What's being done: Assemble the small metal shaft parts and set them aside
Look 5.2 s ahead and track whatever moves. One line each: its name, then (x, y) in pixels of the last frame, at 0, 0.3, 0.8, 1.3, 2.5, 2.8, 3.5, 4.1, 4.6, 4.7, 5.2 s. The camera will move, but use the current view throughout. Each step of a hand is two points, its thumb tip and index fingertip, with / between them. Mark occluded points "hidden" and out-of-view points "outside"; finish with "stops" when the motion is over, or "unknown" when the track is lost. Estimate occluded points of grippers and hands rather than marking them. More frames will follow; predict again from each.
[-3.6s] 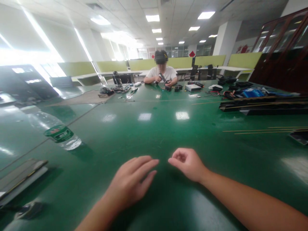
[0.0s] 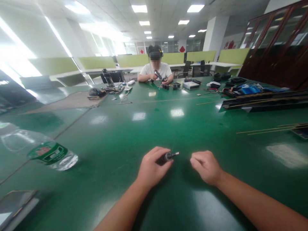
small metal shaft with gray cylindrical housing: (168, 157) (172, 159) (172, 158) (173, 160) (177, 162) (178, 163) (178, 163) (178, 163) (177, 163) stops
left hand: (171, 160)/(172, 154) (171, 161)/(174, 154) (174, 164)/(173, 152) (174, 166)/(176, 153) (176, 168)/(179, 159) (178, 168)/(179, 160) (178, 169)/(180, 159) (178, 168)/(179, 159) (177, 168)/(178, 158) (176, 168)/(178, 158) (175, 166)/(175, 157)
right hand: (191, 159)/(196, 168) (184, 165)/(182, 153) (181, 171)/(179, 158) (182, 168)/(177, 158) (183, 168)/(179, 161) (183, 167)/(180, 162) (182, 166)/(180, 164) (183, 165)/(181, 164) (182, 165)/(182, 163) (182, 164)/(183, 163) (184, 162)/(184, 161)

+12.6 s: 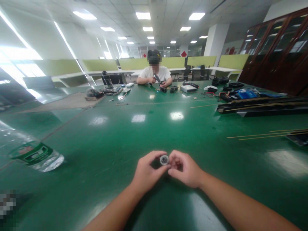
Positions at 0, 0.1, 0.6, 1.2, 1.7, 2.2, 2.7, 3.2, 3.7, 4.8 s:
right hand: (170, 173)/(170, 166) (169, 173)/(170, 166) (169, 172)/(169, 167) (170, 171)/(168, 167) (172, 166)/(170, 159) (173, 165)/(170, 158) (171, 164)/(170, 162) (171, 164)/(171, 163) (171, 164)/(171, 163) (171, 161)/(173, 161)

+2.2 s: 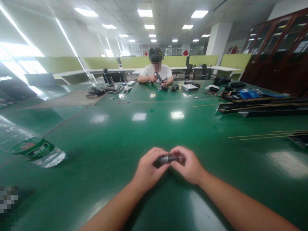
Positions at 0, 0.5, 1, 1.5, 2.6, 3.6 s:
small metal shaft with gray cylindrical housing: (168, 159) (169, 160) (169, 160) (167, 160) (165, 157) (163, 155)
left hand: (169, 163)/(170, 157) (167, 163)/(170, 156) (168, 163)/(169, 156) (167, 163)/(169, 156) (165, 160)/(166, 153) (162, 159)/(163, 152)

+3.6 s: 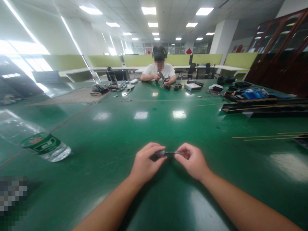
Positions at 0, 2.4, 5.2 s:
left hand: (165, 157)/(166, 150) (135, 174)/(138, 158) unknown
right hand: (176, 155)/(178, 155) (175, 157)/(184, 166) (170, 170)/(178, 173)

